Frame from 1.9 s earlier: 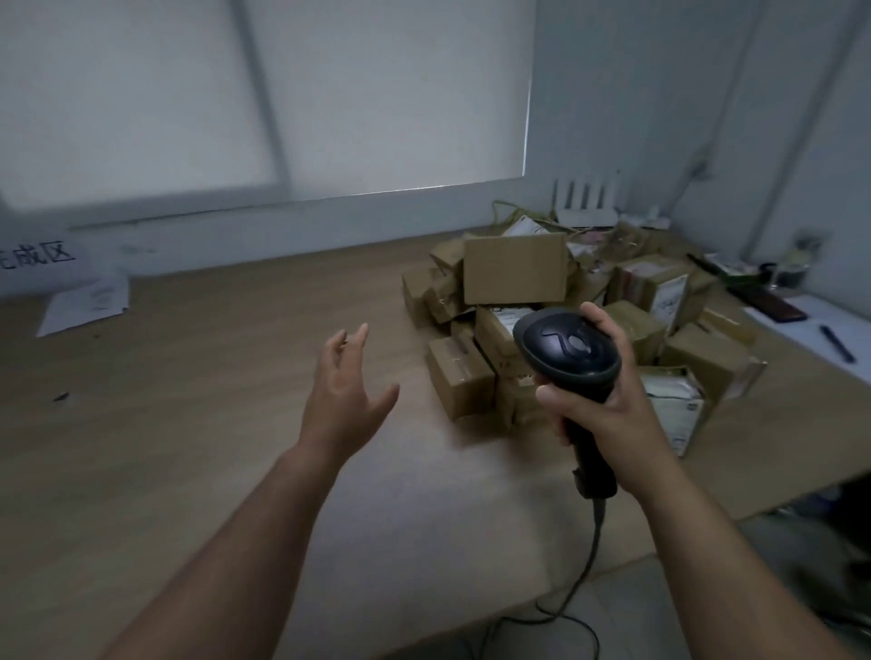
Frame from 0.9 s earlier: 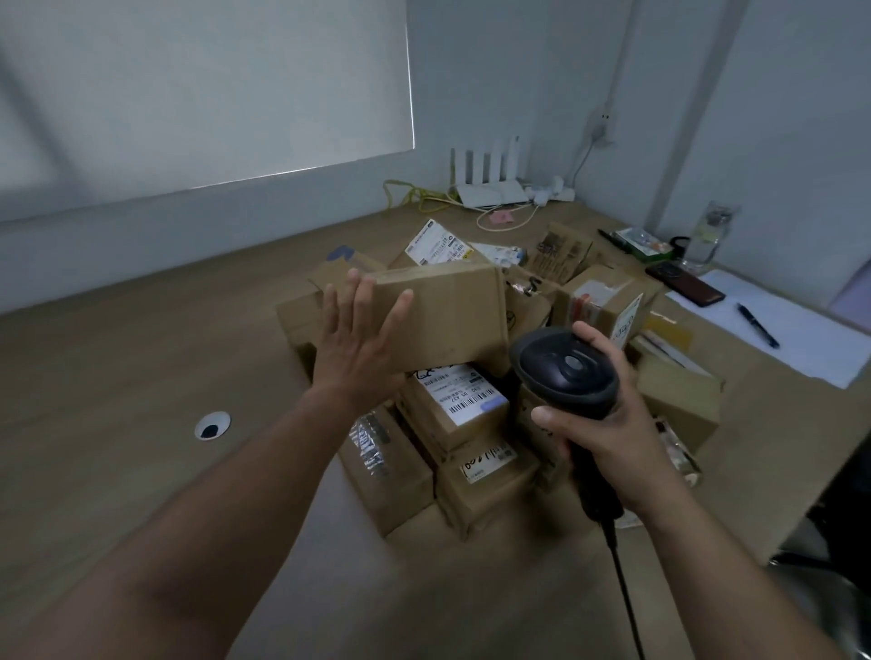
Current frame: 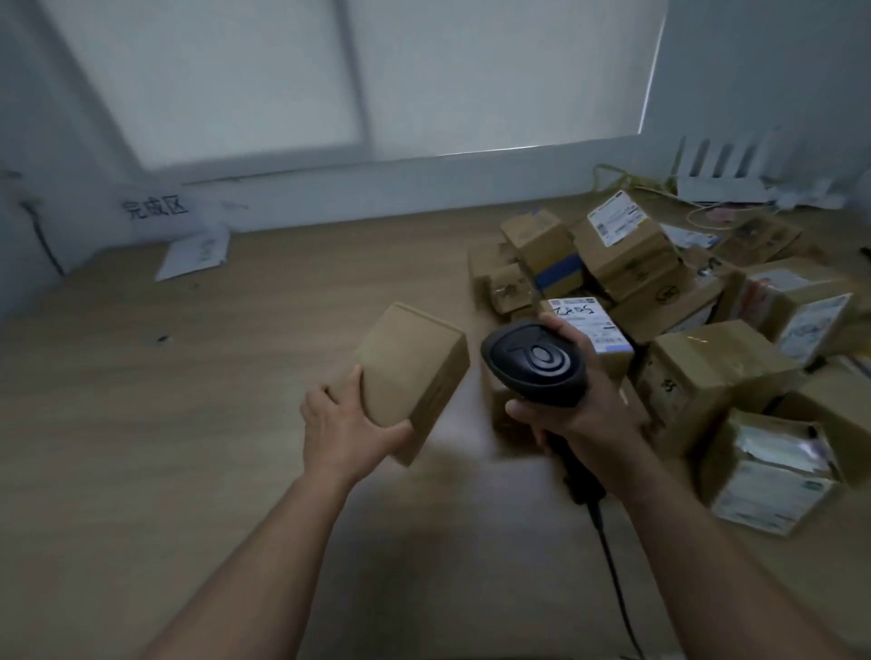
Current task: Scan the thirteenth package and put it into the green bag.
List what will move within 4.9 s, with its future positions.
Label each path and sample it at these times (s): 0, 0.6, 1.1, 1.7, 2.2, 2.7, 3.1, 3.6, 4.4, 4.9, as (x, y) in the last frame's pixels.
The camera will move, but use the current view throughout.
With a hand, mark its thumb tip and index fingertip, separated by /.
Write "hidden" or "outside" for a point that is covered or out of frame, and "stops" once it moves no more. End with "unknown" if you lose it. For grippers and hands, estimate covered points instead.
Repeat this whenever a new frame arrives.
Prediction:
black barcode scanner: (540, 385) (439, 444) (374, 465) (306, 446) (284, 453) (261, 464) (167, 517) outside outside outside
long taped cardboard box: (412, 374) (311, 474) (293, 476) (203, 402) (207, 400) (203, 406) (86, 478) outside hidden hidden
left hand: (409, 422)/(351, 364) (285, 472)/(273, 478) (308, 483)/(274, 436) (215, 456)/(148, 395) (212, 451)/(151, 391) (207, 458)/(149, 395) (117, 538)/(17, 476) outside unknown
right hand: (503, 420)/(535, 320) (410, 483)/(431, 371) (344, 510)/(367, 393) (273, 500)/(291, 370) (255, 509)/(265, 381) (214, 521)/(260, 381) (132, 587)/(160, 429) outside outside outside

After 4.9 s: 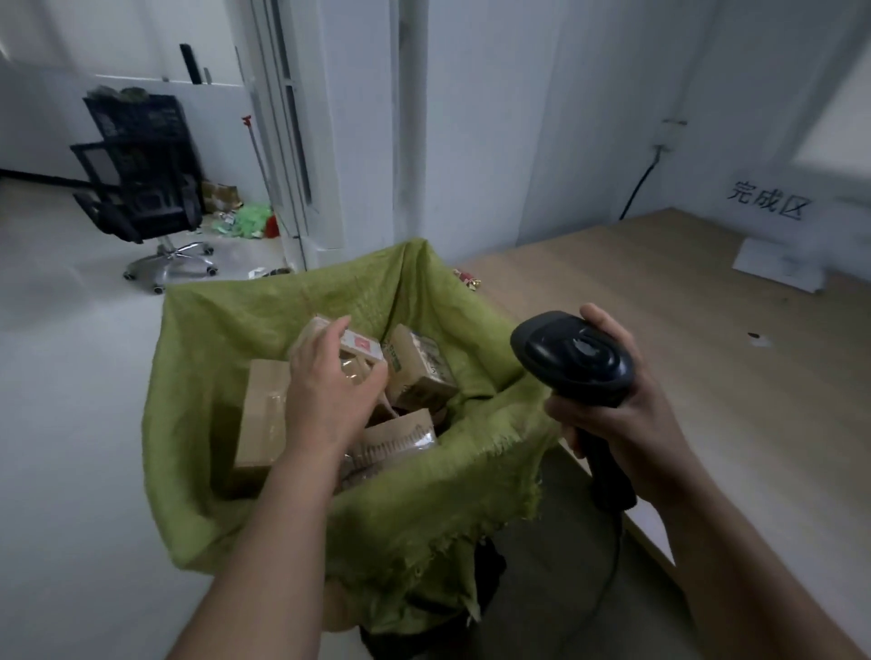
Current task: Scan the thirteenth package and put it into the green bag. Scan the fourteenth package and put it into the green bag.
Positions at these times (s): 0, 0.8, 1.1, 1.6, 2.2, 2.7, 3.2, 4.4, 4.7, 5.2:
black barcode scanner: (580, 381) outside hidden hidden hidden hidden hidden hidden hidden hidden
left hand: (380, 358)/(347, 313) outside outside outside unknown
right hand: (540, 424)/(575, 310) outside unknown

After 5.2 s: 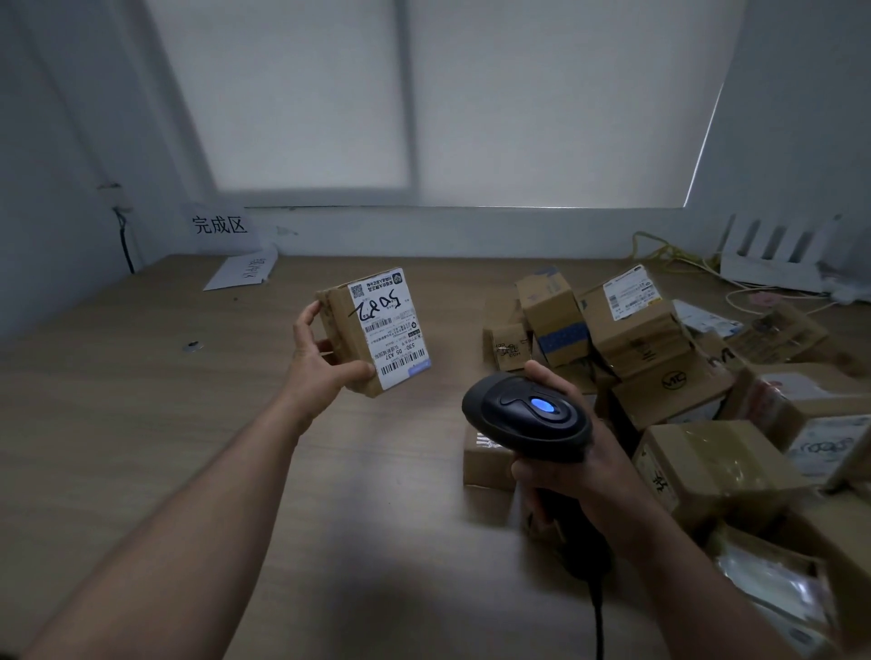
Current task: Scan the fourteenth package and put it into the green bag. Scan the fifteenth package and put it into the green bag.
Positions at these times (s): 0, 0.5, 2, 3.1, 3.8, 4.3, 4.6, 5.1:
black barcode scanner: (538, 438) (500, 447) outside outside outside outside outside (395, 535)
cardboard box marked 5082: (374, 331) (339, 368) outside outside outside outside hidden hidden
left hand: (375, 371)/(323, 302) (332, 413)/(276, 343) outside outside outside outside outside (334, 492)/(309, 432)
right hand: (517, 488)/(521, 367) (478, 492)/(483, 371) outside outside outside outside outside (349, 581)/(403, 441)

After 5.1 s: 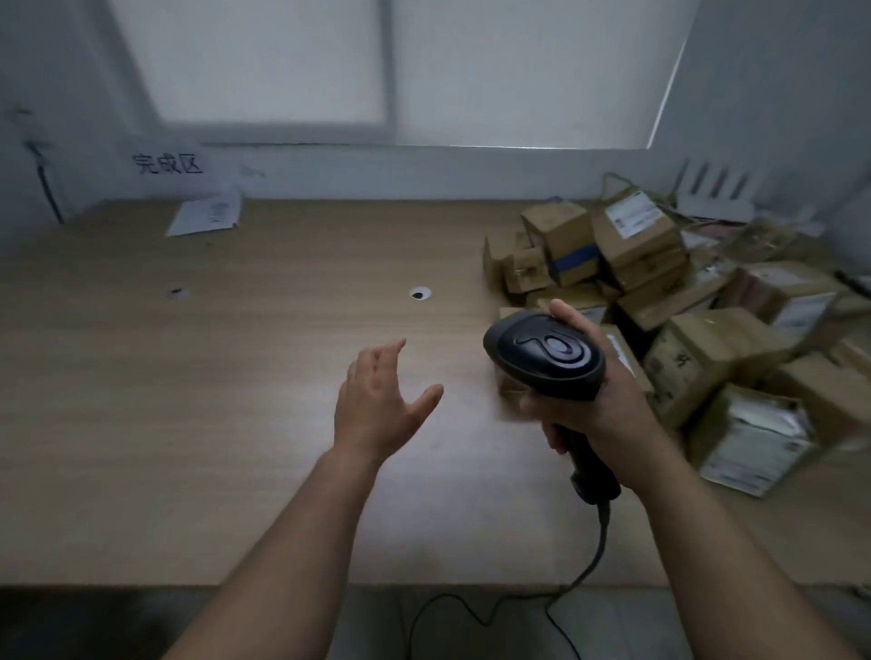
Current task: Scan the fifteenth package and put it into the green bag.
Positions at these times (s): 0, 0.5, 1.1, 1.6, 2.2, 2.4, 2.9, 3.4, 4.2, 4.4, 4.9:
black barcode scanner: (553, 378) (653, 323) (626, 307) (616, 297) (651, 299) (655, 295) (659, 301) (707, 294) (663, 346) (589, 353) (170, 423)
small box with blue-cornered label: (510, 385) (530, 335) (508, 342) (467, 363) (496, 318) (487, 297) (485, 278) (500, 283) (465, 321) (405, 334) outside
left hand: (436, 381)/(397, 335) (550, 335)/(520, 304) (527, 344)/(500, 317) (482, 357)/(455, 334) (507, 341)/(451, 293) (501, 326)/(440, 273) (497, 309)/(436, 250) (512, 315)/(449, 254) (480, 355)/(398, 293) (423, 371)/(334, 306) (30, 473)/outside
right hand: (519, 418)/(543, 307) (621, 343)/(658, 270) (603, 324)/(635, 262) (600, 309)/(616, 250) (620, 325)/(650, 245) (630, 324)/(644, 242) (637, 334)/(639, 245) (696, 319)/(674, 243) (642, 379)/(638, 281) (571, 395)/(562, 287) (152, 491)/(130, 345)

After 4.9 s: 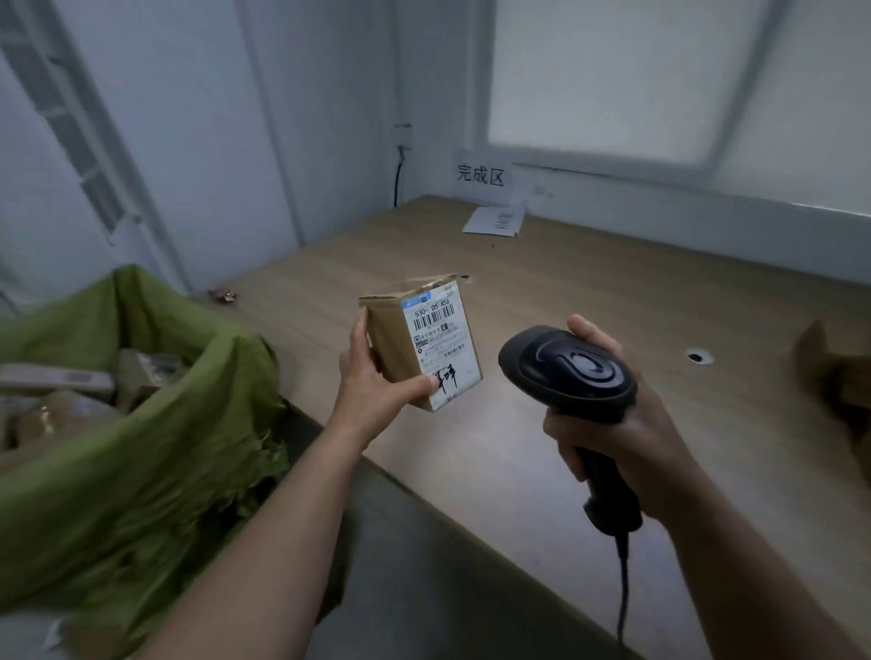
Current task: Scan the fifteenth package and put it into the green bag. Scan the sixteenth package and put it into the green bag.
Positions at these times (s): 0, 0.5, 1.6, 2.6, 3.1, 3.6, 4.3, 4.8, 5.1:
black barcode scanner: (576, 397) (239, 343) (182, 325) outside outside hidden hidden hidden hidden
small box with blue-cornered label: (422, 343) (145, 323) (109, 359) hidden hidden hidden hidden hidden hidden
left hand: (438, 383)/(369, 304) (138, 355)/(33, 291) (86, 348)/(20, 327) (670, 541)/(618, 448) outside outside outside outside outside
right hand: (551, 443)/(561, 325) (212, 386)/(230, 282) (167, 364)/(170, 275) outside outside unknown

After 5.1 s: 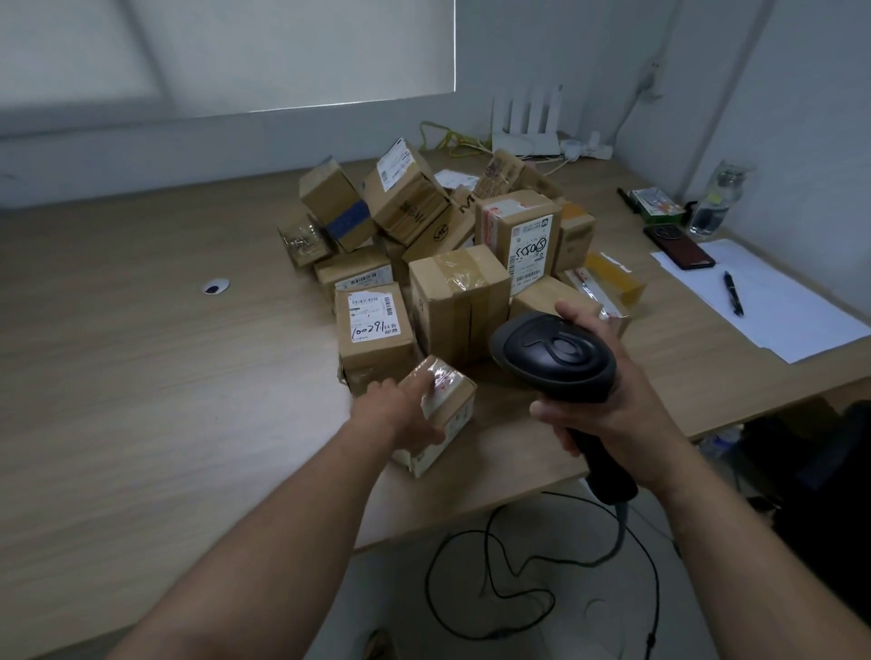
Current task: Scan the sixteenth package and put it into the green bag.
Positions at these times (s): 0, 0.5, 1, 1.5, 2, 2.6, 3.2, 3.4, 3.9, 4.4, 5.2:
black barcode scanner: (561, 380) (542, 381) (475, 396) (460, 426) (335, 457) outside hidden hidden hidden hidden hidden
small box with yellow-cornered label: (435, 412) (380, 370) (292, 339) (280, 352) (167, 405) outside hidden hidden hidden hidden hidden
left hand: (440, 432)/(431, 379) (381, 399)/(338, 340) (297, 391)/(219, 324) (282, 403)/(203, 335) (170, 466)/(61, 397) outside unknown
right hand: (538, 423)/(547, 310) (513, 439)/(519, 298) (454, 463)/(443, 305) (437, 516)/(418, 317) (311, 534)/(285, 359) outside unknown

